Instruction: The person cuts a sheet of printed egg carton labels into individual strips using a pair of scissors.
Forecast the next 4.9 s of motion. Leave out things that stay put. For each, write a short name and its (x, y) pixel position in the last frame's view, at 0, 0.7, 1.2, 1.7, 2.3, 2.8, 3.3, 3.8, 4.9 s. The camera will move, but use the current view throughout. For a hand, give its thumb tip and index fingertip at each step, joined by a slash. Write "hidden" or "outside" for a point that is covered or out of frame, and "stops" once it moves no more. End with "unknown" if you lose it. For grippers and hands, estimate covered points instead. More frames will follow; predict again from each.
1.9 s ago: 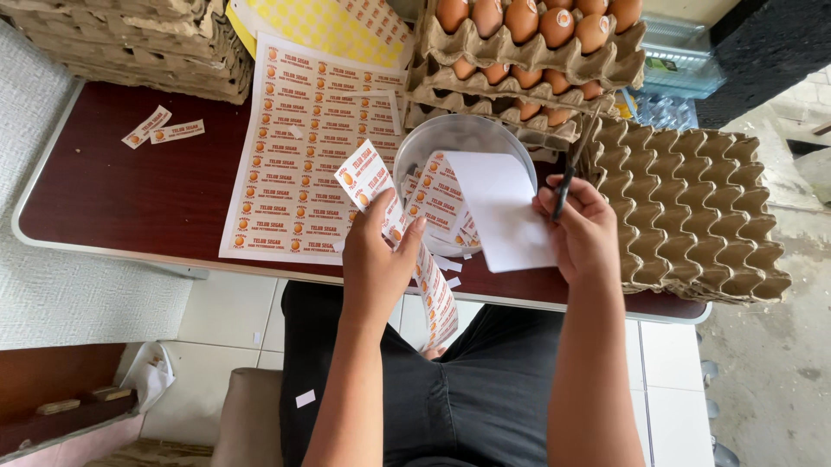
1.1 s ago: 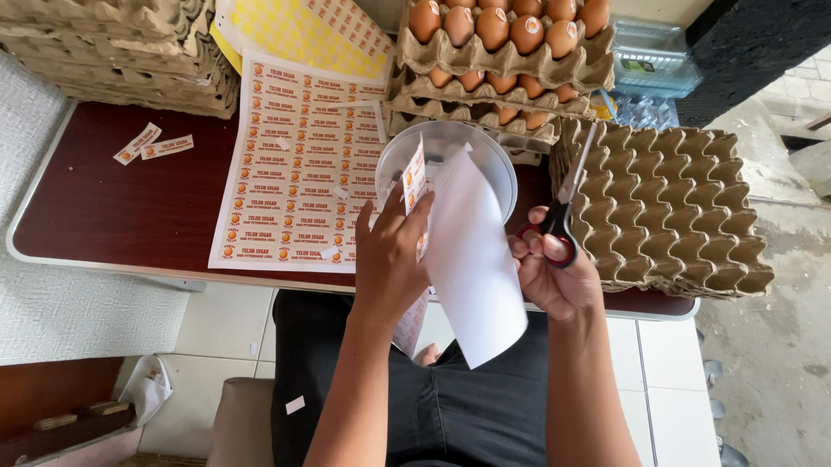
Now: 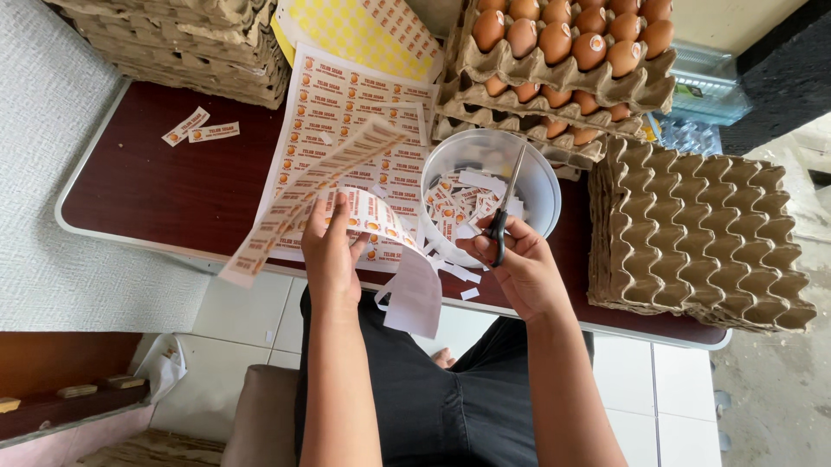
black-handled scissors: (503, 211) (580, 194) (622, 193) (534, 217) (522, 232) (490, 271) (482, 264) (487, 260) (488, 259)
label strip with wide white margin: (309, 195) (303, 131) stops
curled label strip: (393, 236) (481, 238) (520, 187) (459, 200) (427, 194) (416, 197) (414, 201) stops
left hand: (340, 190)/(321, 202) (486, 232)/(460, 201) (529, 231)/(494, 231) (498, 223)/(482, 193) (469, 220)/(437, 180) (473, 220)/(434, 181) (470, 227)/(440, 187) (480, 231)/(452, 189) (481, 235)/(450, 193)
right hand: (477, 240)/(482, 223) (541, 217)/(550, 199) (578, 187)/(591, 185) (502, 227)/(520, 216) (494, 251)/(507, 236) (479, 290)/(487, 281) (476, 285)/(480, 274) (486, 278)/(484, 272) (485, 274)/(483, 271)

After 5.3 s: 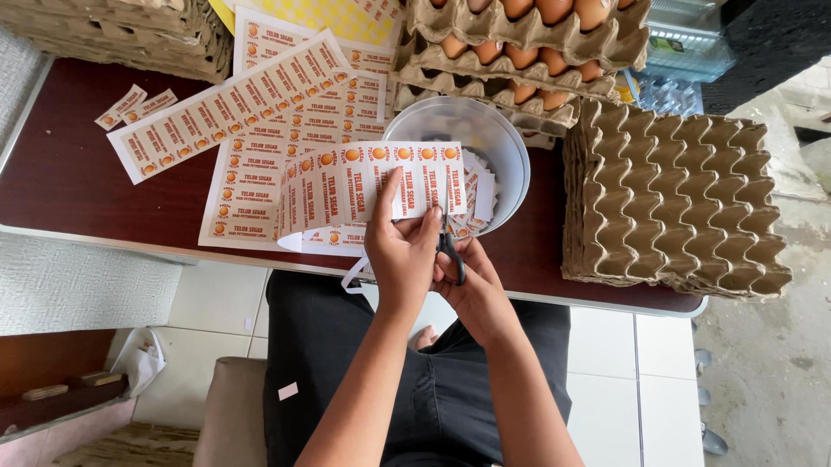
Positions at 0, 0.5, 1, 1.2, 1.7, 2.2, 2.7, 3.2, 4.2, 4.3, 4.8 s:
black-handled scissors: (445, 237) (444, 237) (445, 236) (444, 236) (444, 235) (444, 234) (446, 236) (448, 235) (449, 235) (449, 235) (467, 227)
curled label strip: (365, 183) (362, 182) (362, 182) (362, 182) (360, 181) (360, 180) (361, 181) (364, 181) (365, 181) (366, 181) (389, 184)
left hand: (436, 212)/(397, 168) (433, 211)/(390, 168) (433, 208)/(391, 166) (433, 209)/(391, 166) (432, 207)/(390, 164) (430, 205)/(388, 163) (434, 207)/(392, 165) (436, 208)/(394, 166) (418, 201)/(397, 169) (423, 202)/(398, 169) (443, 211)/(424, 173)
right hand: (446, 255)/(446, 252) (440, 256)/(444, 253) (440, 258)/(446, 252) (438, 256)/(446, 251) (437, 256)/(445, 251) (437, 258)/(445, 251) (437, 262)/(448, 253) (439, 263)/(450, 254) (440, 264)/(450, 253) (439, 264)/(450, 252) (460, 248)/(464, 243)

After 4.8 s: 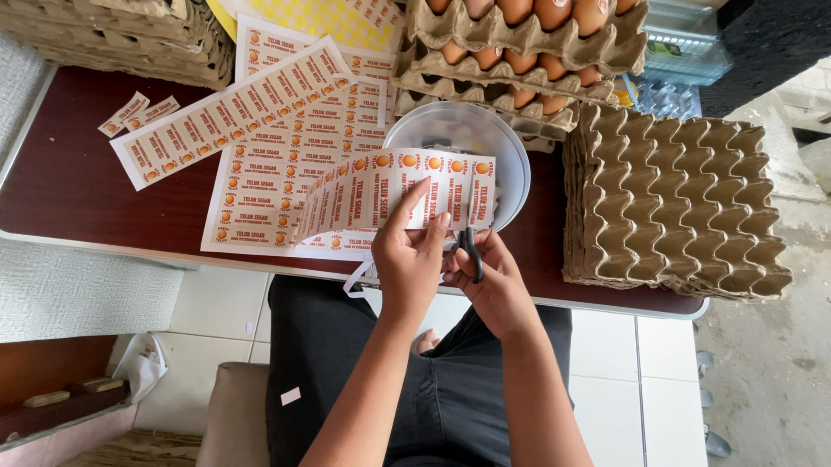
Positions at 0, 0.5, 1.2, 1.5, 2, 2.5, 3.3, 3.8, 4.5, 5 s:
black-handled scissors: (469, 231) (468, 229) (469, 231) (468, 231) (471, 231) (472, 230) (472, 230) (474, 231) (493, 218) (488, 215)
curled label strip: (391, 189) (394, 187) (391, 191) (391, 191) (393, 193) (395, 192) (397, 191) (399, 192) (411, 195) (406, 192)
left hand: (445, 216)/(426, 178) (446, 213)/(427, 174) (449, 217)/(426, 180) (449, 217)/(426, 179) (453, 217)/(430, 180) (453, 217)/(430, 178) (456, 219)/(432, 179) (455, 218)/(432, 179) (465, 222)/(444, 183) (461, 219)/(440, 178)
right hand: (461, 252)/(466, 247) (461, 249)/(466, 245) (459, 251)/(466, 244) (461, 251)/(470, 246) (461, 250)/(469, 246) (463, 252)/(471, 246) (464, 251)/(472, 246) (464, 254)/(474, 247) (481, 240)/(487, 233) (474, 236)/(480, 213)

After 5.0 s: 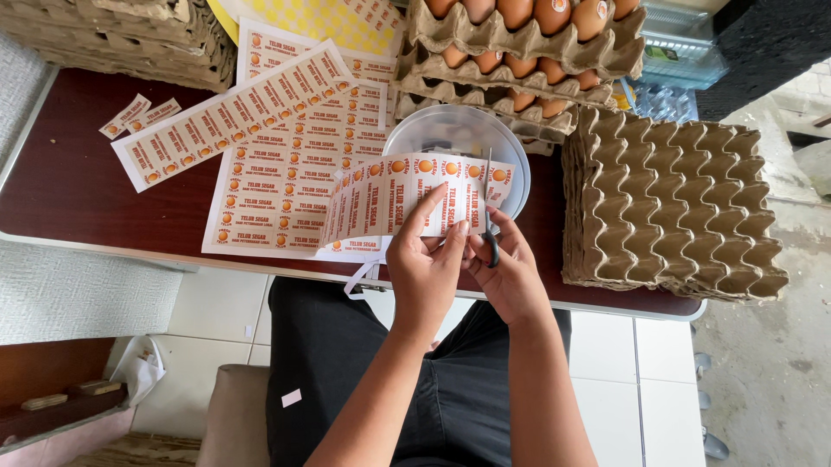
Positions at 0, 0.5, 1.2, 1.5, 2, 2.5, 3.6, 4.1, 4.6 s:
curled label strip: (408, 195) (404, 192) (402, 196) (401, 196) (402, 196) (403, 196) (399, 195) (398, 194) (383, 194)
left hand: (463, 222)/(442, 181) (464, 222)/(445, 180) (458, 222)/(439, 182) (457, 222)/(438, 182) (458, 223)/(439, 182) (461, 222)/(442, 183) (457, 221)/(438, 181) (456, 219)/(435, 180) (448, 215)/(425, 177)
right hand: (475, 239)/(481, 215) (475, 239)/(476, 214) (468, 239)/(466, 224) (465, 239)/(464, 224) (465, 238)/(464, 226) (464, 236)/(464, 222) (461, 240)/(463, 229) (465, 239)/(468, 229) (465, 238)/(476, 209)

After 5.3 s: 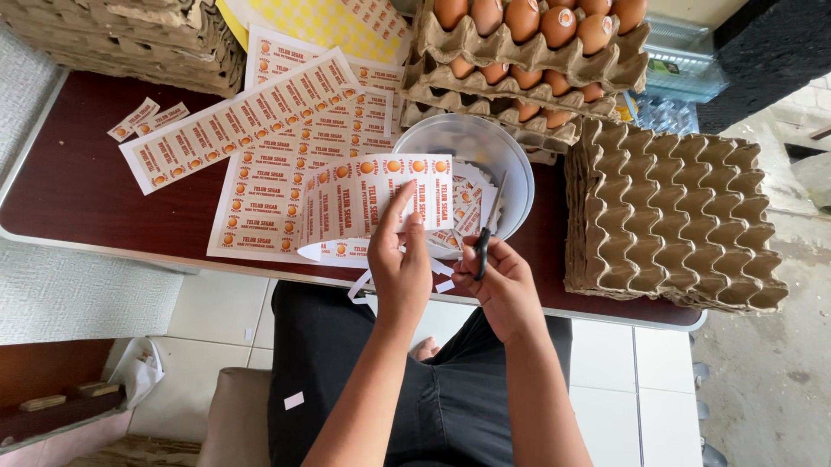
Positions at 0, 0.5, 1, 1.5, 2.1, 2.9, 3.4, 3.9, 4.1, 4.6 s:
black-handled scissors: (486, 231) (449, 255) (433, 263) (441, 260) (445, 253) stops
curled label strip: (374, 197) (364, 206) (341, 211) (363, 208) (372, 207) (375, 208) (373, 207) stops
left hand: (418, 214)/(409, 179) (423, 220)/(394, 188) (400, 218)/(370, 190) (425, 223)/(398, 190) stops
right hand: (467, 253)/(465, 243) (437, 276)/(433, 263) (423, 290)/(420, 272) (433, 285)/(431, 267) (441, 276)/(441, 268) (441, 280)/(441, 268) (439, 279)/(440, 266) stops

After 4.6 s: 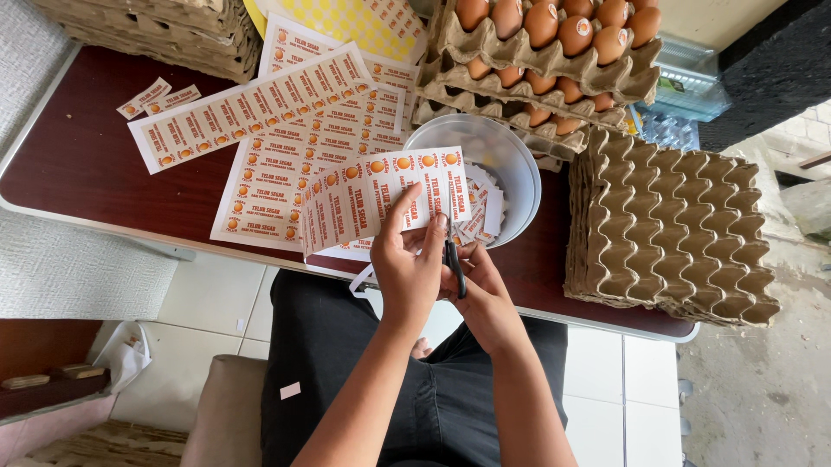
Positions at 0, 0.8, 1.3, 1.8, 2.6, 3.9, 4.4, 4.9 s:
black-handled scissors: (451, 243) (451, 244) (451, 244) (452, 243) (451, 243) (453, 245) (457, 244) (481, 241)
curled label strip: (383, 195) (382, 196) (384, 194) (385, 195) (384, 195) (385, 196) (393, 198) (425, 200)
left hand: (443, 218)/(419, 182) (441, 220)/(418, 183) (444, 220)/(421, 183) (445, 219)/(421, 182) (443, 217)/(419, 180) (431, 214)/(421, 186) (443, 217)/(423, 186) (464, 224)/(449, 192)
right hand: (443, 267)/(448, 257) (443, 272)/(446, 261) (444, 271)/(448, 261) (444, 273)/(447, 261) (442, 272)/(446, 258) (445, 275)/(451, 262) (446, 274)/(449, 262) (467, 257)/(468, 243)

